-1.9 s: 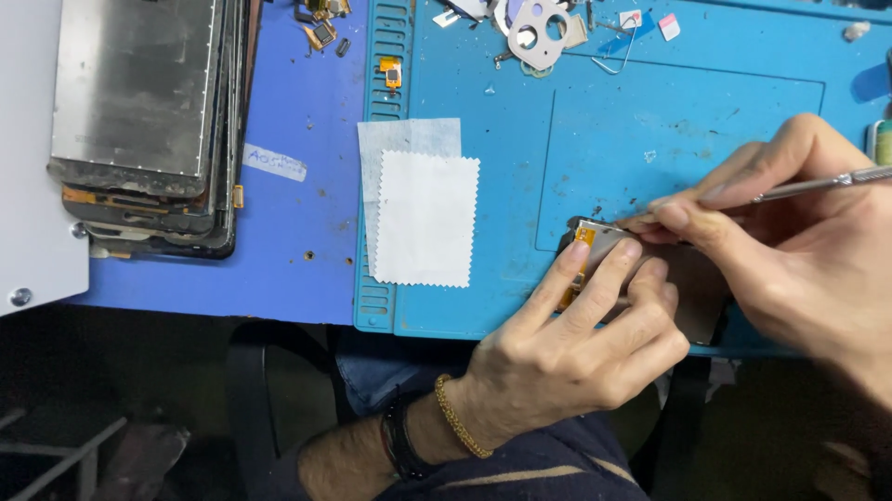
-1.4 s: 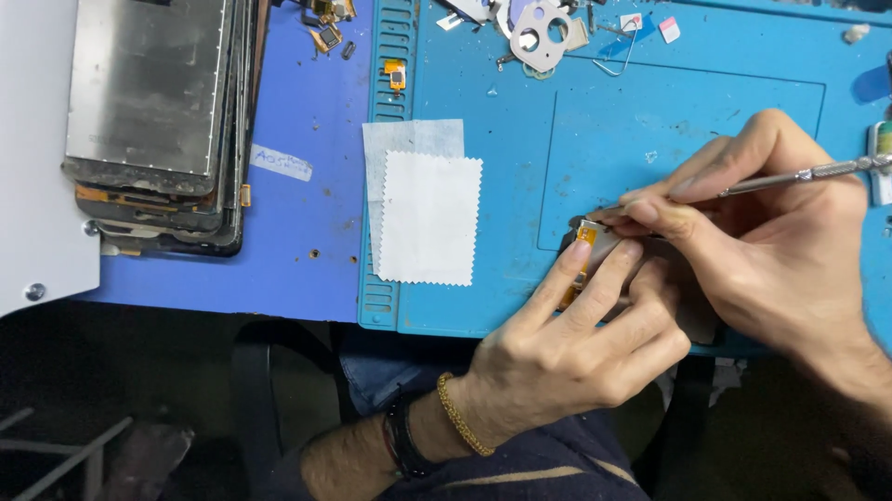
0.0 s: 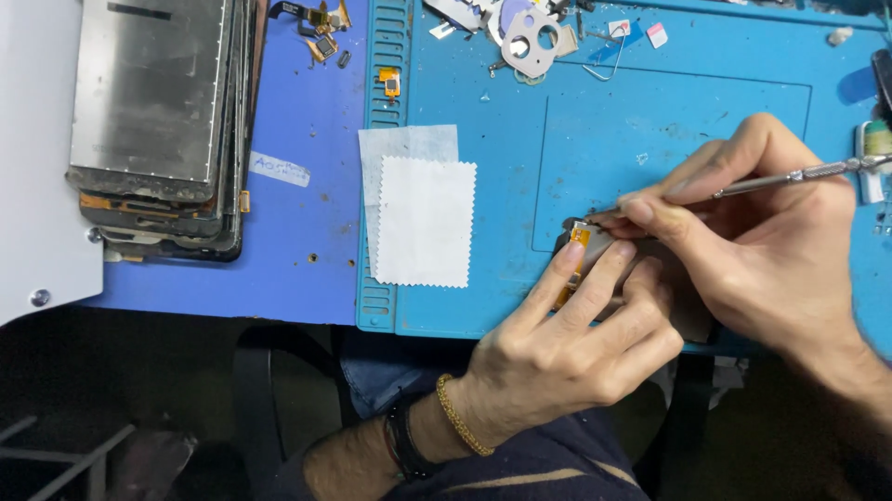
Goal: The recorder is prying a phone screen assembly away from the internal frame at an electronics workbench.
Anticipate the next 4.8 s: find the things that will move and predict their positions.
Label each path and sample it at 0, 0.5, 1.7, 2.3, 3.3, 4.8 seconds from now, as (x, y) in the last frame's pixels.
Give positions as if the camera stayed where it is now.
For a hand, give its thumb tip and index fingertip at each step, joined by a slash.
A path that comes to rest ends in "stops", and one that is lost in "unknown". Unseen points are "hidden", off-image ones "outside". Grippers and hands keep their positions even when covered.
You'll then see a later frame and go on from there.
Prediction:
metal precision blade tool: (753, 185) (780, 204) (764, 197) (768, 198) (776, 177) (828, 199)
left hand: (643, 315)/(630, 318) (650, 307)/(639, 308) (649, 308)/(636, 309) (644, 308)/(633, 311) (640, 319)/(644, 295) (638, 331)/(642, 310)
right hand: (657, 198)/(706, 196) (673, 205)/(720, 204) (671, 208)/(714, 204) (671, 211)/(717, 207) (651, 214)/(679, 213) (667, 237)/(696, 229)

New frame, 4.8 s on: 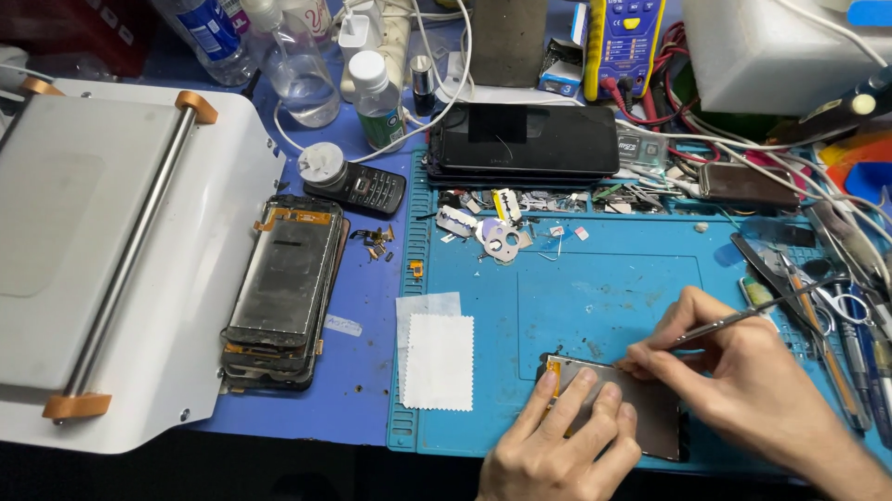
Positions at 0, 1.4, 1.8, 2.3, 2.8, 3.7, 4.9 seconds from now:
metal precision blade tool: (728, 321) (716, 345) (707, 342) (696, 345) (698, 340) (700, 340) (685, 338)
phone screen assembly with orange flex cable: (613, 406) (603, 395) stops
left hand: (619, 435)/(619, 417) (618, 411)/(612, 403) stops
right hand: (630, 360)/(650, 353) (664, 357)/(679, 340) (652, 355)/(667, 343) (637, 356)/(657, 345) (642, 350)/(665, 340) (642, 352)/(663, 342) (629, 349)/(651, 339)

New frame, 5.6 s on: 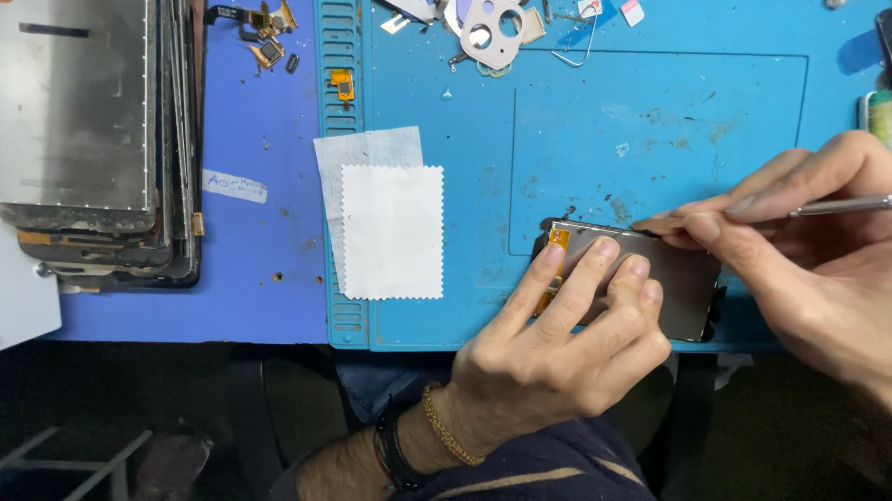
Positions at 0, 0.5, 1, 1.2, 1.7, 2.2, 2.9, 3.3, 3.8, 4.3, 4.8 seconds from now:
metal precision blade tool: (811, 209) (793, 206) (811, 212) (807, 209) (792, 201) (817, 205) (781, 200) (782, 200) (799, 209) (774, 199) (799, 207)
right hand: (698, 215)/(743, 202) (690, 214)/(733, 199) (706, 209)/(757, 193) (700, 210)/(750, 194) (682, 213)/(725, 201) (710, 204)/(757, 193) (672, 214)/(717, 201) (679, 210)/(726, 198) (683, 213)/(725, 208) (671, 207)/(719, 202) (679, 209)/(723, 205)

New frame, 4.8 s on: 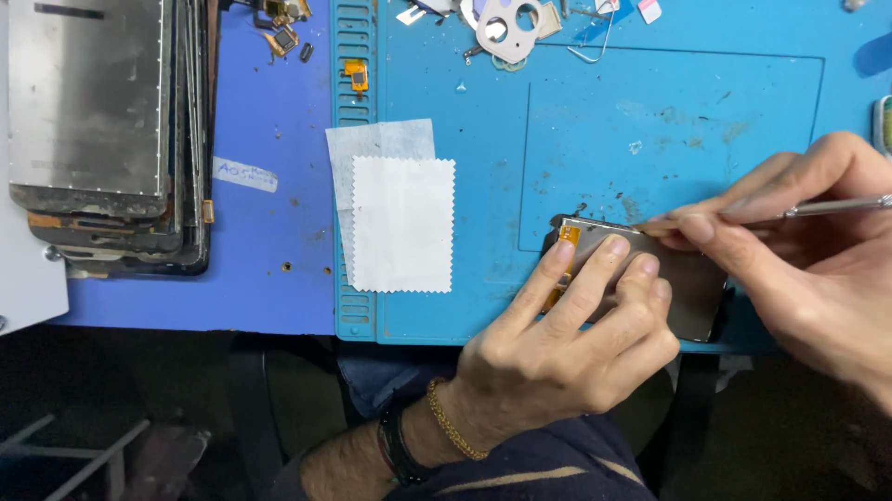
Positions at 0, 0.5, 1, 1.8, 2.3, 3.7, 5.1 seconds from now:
metal precision blade tool: (808, 210) (785, 206) (804, 207) (788, 207) (780, 204) (762, 191) (790, 198)
right hand: (688, 210)/(733, 207) (683, 212)/(731, 200) (684, 209)/(730, 205) (678, 208)/(723, 208) (674, 210)/(718, 204) (660, 205)/(704, 203) (676, 208)/(718, 206)

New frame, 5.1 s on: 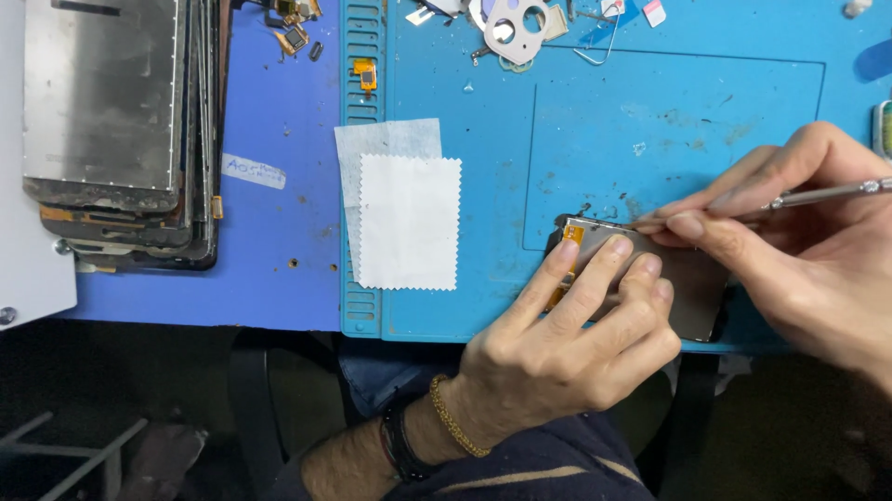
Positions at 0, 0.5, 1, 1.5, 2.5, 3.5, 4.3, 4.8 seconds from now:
metal precision blade tool: (797, 199) (767, 192) (789, 201) (772, 195) (781, 204) (799, 212) (769, 193) (784, 205)
right hand: (685, 208)/(726, 206) (669, 204)/(705, 202) (676, 209)/(720, 206) (664, 208)/(704, 205) (662, 209)/(698, 211) (693, 206)/(741, 208) (664, 204)/(702, 210) (662, 210)/(702, 213)

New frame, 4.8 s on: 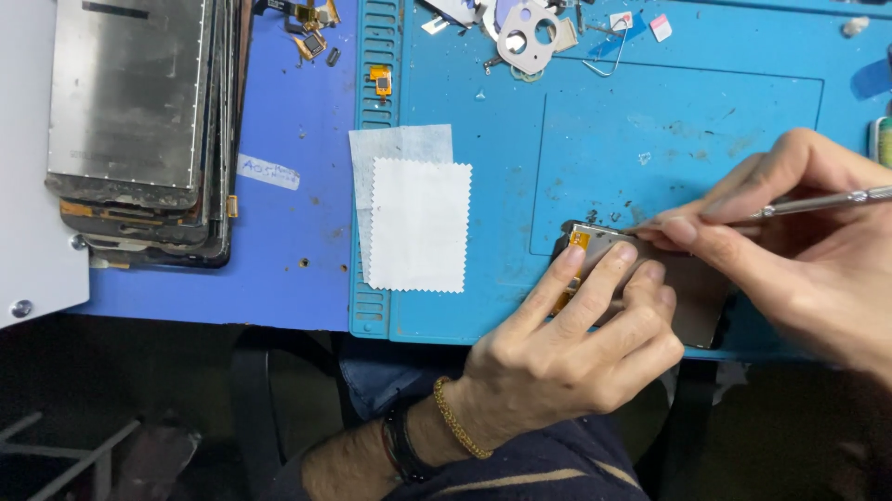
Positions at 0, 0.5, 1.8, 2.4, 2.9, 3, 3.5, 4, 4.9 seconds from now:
metal precision blade tool: (792, 207) (746, 199) (681, 212) (706, 226) (773, 216) (846, 232) outside outside (771, 235)
phone screen assembly with orange flex cable: (640, 284) (640, 283) (682, 313) (665, 314) (668, 314) (673, 310) (699, 324) (701, 335) (657, 296)
left hand: (660, 312)/(643, 310) (656, 315)/(645, 306) (666, 345)/(678, 308) (654, 346)/(680, 308) (655, 348)/(682, 309) (656, 350)/(688, 309) (720, 388)/(744, 319) (771, 379)/(774, 354) (640, 343)/(646, 265)
right hand: (671, 213)/(710, 216) (644, 209)/(683, 212) (649, 238)/(604, 222) (676, 247)/(645, 209) (727, 242)/(687, 190) (791, 248)/(768, 198) outside outside (722, 286)/(770, 213)

